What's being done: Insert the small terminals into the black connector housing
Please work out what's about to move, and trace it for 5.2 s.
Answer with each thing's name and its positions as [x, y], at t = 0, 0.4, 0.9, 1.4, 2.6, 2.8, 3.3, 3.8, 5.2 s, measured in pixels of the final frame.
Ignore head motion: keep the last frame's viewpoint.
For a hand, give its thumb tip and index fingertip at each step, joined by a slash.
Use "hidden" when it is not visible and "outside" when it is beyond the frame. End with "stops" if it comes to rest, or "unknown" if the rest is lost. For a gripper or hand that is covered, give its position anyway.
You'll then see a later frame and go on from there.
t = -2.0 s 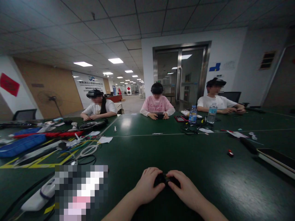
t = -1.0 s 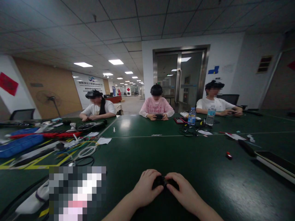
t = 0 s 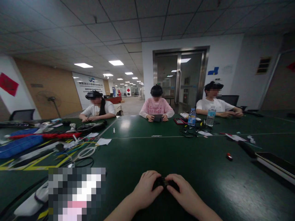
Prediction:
small metal terminal piece: [166, 182] [165, 183] [166, 182] [165, 183] [165, 184] [165, 184] [174, 169] [191, 161] [165, 182]
left hand: [161, 188]/[163, 178] [161, 189]/[162, 178] [161, 188]/[163, 178] [161, 189]/[162, 177] [161, 191]/[163, 178] [161, 191]/[163, 180] [162, 190]/[162, 179] [158, 186]/[160, 172] [160, 188]/[161, 175]
right hand: [169, 187]/[164, 182] [169, 187]/[165, 181] [169, 187]/[165, 181] [168, 189]/[164, 182] [168, 189]/[163, 183] [168, 187]/[164, 182] [174, 172]/[173, 168] [192, 162]/[190, 160] [169, 189]/[163, 179]

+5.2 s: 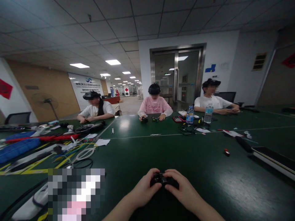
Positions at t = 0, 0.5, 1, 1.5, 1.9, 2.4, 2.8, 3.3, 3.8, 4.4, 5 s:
left hand: [159, 186]/[160, 173] [159, 185]/[162, 170] [159, 184]/[161, 173] [162, 190]/[163, 176] [163, 194]/[164, 176] stops

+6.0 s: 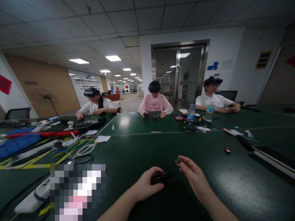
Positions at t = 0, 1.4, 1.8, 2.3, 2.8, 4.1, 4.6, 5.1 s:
small metal terminal piece: [178, 161] [179, 159] [165, 180] stops
right hand: [180, 162]/[178, 157] [182, 162]/[179, 157] [168, 185]/[162, 180] [170, 184]/[164, 175] [170, 185]/[165, 183] [171, 183]/[165, 176] stops

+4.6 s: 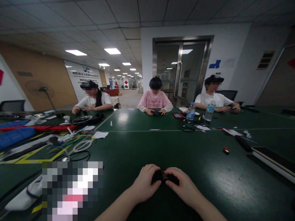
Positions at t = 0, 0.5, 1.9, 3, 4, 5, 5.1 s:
small metal terminal piece: [165, 177] [164, 177] [189, 156] [164, 176] stops
right hand: [168, 182]/[163, 174] [168, 181]/[164, 175] [191, 157]/[189, 155] [167, 180]/[162, 172] [169, 181]/[164, 172] [169, 181]/[164, 175] [169, 181]/[164, 175]

